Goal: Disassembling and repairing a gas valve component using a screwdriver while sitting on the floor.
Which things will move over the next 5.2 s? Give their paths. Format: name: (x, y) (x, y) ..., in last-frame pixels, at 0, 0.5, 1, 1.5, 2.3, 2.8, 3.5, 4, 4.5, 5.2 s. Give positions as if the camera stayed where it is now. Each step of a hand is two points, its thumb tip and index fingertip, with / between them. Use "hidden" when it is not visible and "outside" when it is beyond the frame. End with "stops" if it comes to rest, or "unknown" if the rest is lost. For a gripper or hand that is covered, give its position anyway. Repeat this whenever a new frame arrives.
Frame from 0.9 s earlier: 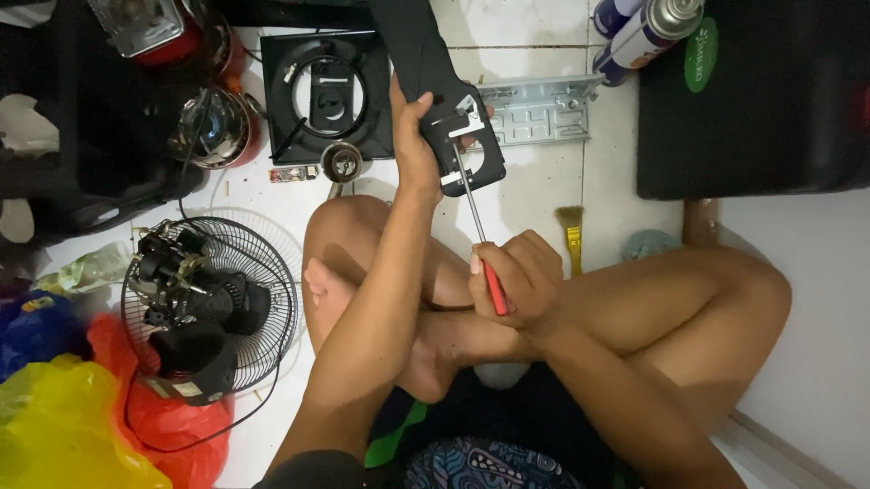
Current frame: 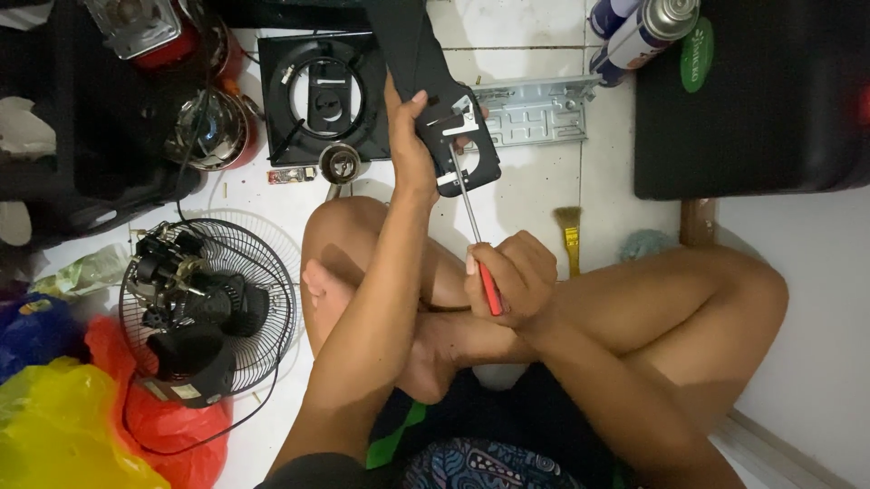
left hand: (415, 102)/(405, 56) (421, 102)/(405, 57) (422, 104)/(405, 55) (421, 102)/(405, 59) (428, 108)/(409, 60) (427, 107)/(401, 60) (437, 110)/(393, 61) (441, 101)/(392, 54) (445, 99)/(395, 51) (420, 94)/(391, 43)
right hand: (475, 255)/(472, 248) (475, 250)/(472, 244) (474, 255)/(471, 248) (470, 257)/(467, 246) (468, 253)/(465, 244) (465, 251)/(461, 244) (478, 247)/(478, 238) (481, 247)/(481, 240) (485, 250)/(485, 242) (493, 255)/(494, 244)

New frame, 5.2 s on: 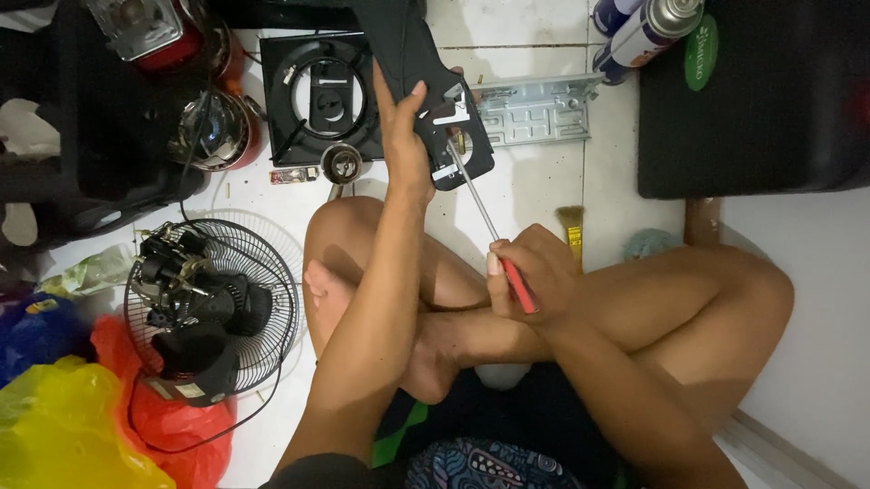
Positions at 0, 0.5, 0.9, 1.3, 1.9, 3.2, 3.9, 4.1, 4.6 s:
long black stove panel: (413, 71) (424, 74) (417, 72) (420, 73) (415, 69) (415, 67) (414, 64) (420, 61) (462, 71)
red-handled screwdriver: (492, 234) (496, 218) (492, 229) (490, 229) (489, 226) (463, 221) (467, 222) (544, 235) (564, 171)
left hand: (419, 94)/(390, 43) (452, 113)/(434, 67) (449, 102)/(436, 80) (454, 102)/(440, 81) (410, 89)/(429, 70) (406, 86)/(439, 77) (399, 82)/(456, 76) (413, 89)/(446, 75) (427, 78)/(482, 82)
right hand: (493, 255)/(493, 244) (497, 237)/(497, 228) (490, 247)/(489, 238) (490, 246)/(489, 241) (487, 247)/(486, 238) (463, 243)/(459, 235) (473, 251)/(473, 240) (532, 255)/(535, 237) (604, 169)/(599, 168)

